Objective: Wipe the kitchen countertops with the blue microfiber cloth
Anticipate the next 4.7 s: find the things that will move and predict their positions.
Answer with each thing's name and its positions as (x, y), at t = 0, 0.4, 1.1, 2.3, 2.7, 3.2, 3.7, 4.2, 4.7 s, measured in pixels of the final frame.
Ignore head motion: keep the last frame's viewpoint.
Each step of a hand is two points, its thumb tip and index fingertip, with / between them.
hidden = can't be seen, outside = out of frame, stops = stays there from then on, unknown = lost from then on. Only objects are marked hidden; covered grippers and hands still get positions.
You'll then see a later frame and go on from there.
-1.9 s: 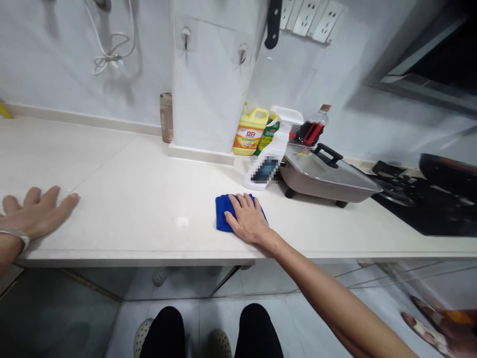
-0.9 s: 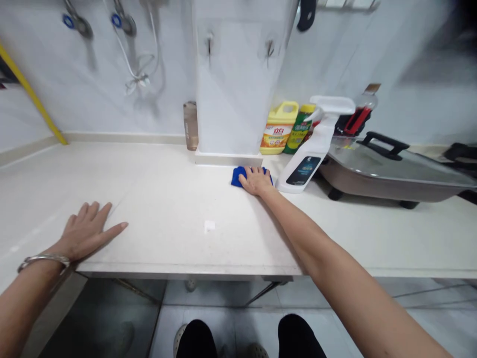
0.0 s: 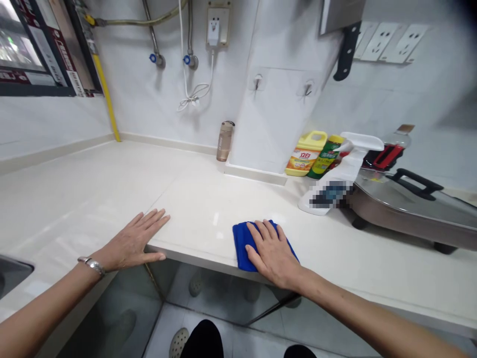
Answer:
blue microfiber cloth: (259, 245) (207, 228) (183, 185) (175, 191) (170, 219) (228, 235) (346, 255) (318, 253) (264, 214)
left hand: (163, 255)/(169, 218) (163, 256)/(169, 217) (161, 261)/(166, 217) (163, 264)/(160, 210) (163, 262)/(157, 206) (161, 258)/(157, 215) (161, 251)/(160, 215) stops
right hand: (247, 246)/(247, 225) (197, 234)/(196, 214) (178, 186)/(178, 178) (163, 193)/(170, 183) (155, 226)/(160, 207) (225, 238)/(222, 220) (347, 254)/(338, 236) (315, 254)/(313, 236) (261, 212)/(262, 201)

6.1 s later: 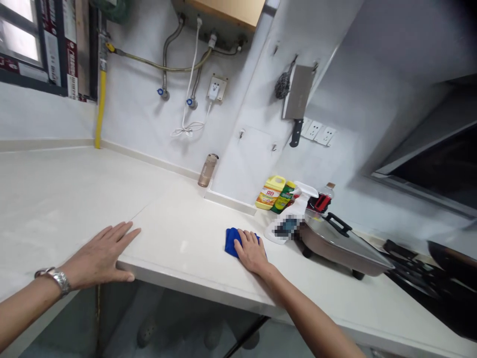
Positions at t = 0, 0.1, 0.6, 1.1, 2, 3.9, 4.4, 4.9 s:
blue microfiber cloth: (239, 243) (241, 249) (254, 268) (247, 257) (223, 211) (177, 180) (159, 180) (70, 191)
left hand: (130, 269)/(138, 232) (129, 268)/(138, 232) (131, 263)/(138, 231) (133, 268)/(140, 232) (134, 281)/(143, 231) unknown
right hand: (236, 241)/(239, 230) (239, 249)/(241, 236) (256, 265)/(253, 249) (251, 261)/(241, 246) (217, 209)/(219, 205) (173, 179)/(175, 177) (152, 177)/(157, 178) (61, 193)/(62, 187)

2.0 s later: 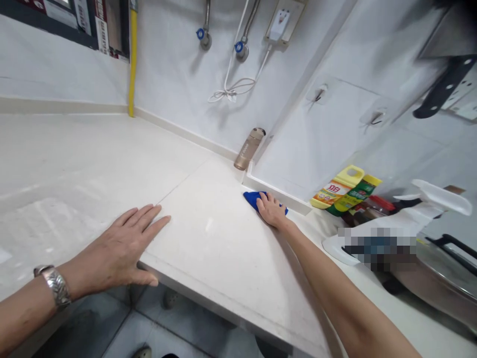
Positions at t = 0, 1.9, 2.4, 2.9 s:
blue microfiber cloth: (262, 202) (208, 157) (188, 155) (95, 159)
right hand: (257, 198)/(258, 193) (203, 155)/(206, 153) (180, 151)/(185, 152) (85, 160)/(88, 153)

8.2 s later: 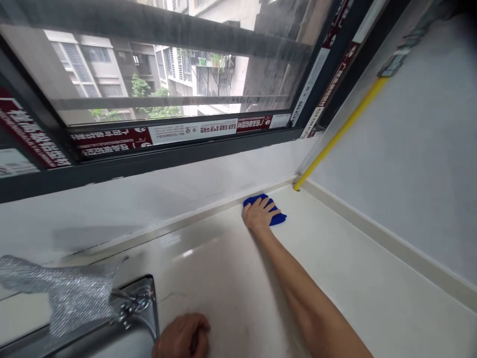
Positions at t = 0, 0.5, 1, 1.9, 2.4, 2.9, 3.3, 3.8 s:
blue microfiber cloth: (263, 209) (204, 233) (190, 292) outside outside (402, 291) (289, 288) outside
right hand: (250, 204)/(261, 199) (187, 243)/(195, 223) (185, 315)/(175, 292) outside outside (386, 289)/(384, 270) (281, 302)/(274, 271) outside

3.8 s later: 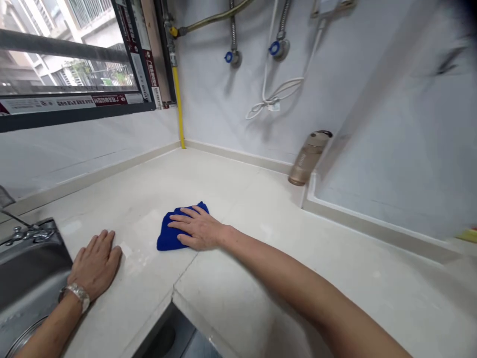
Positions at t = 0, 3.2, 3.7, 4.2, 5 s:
blue microfiber cloth: (180, 227) hidden outside (385, 262) (235, 232)

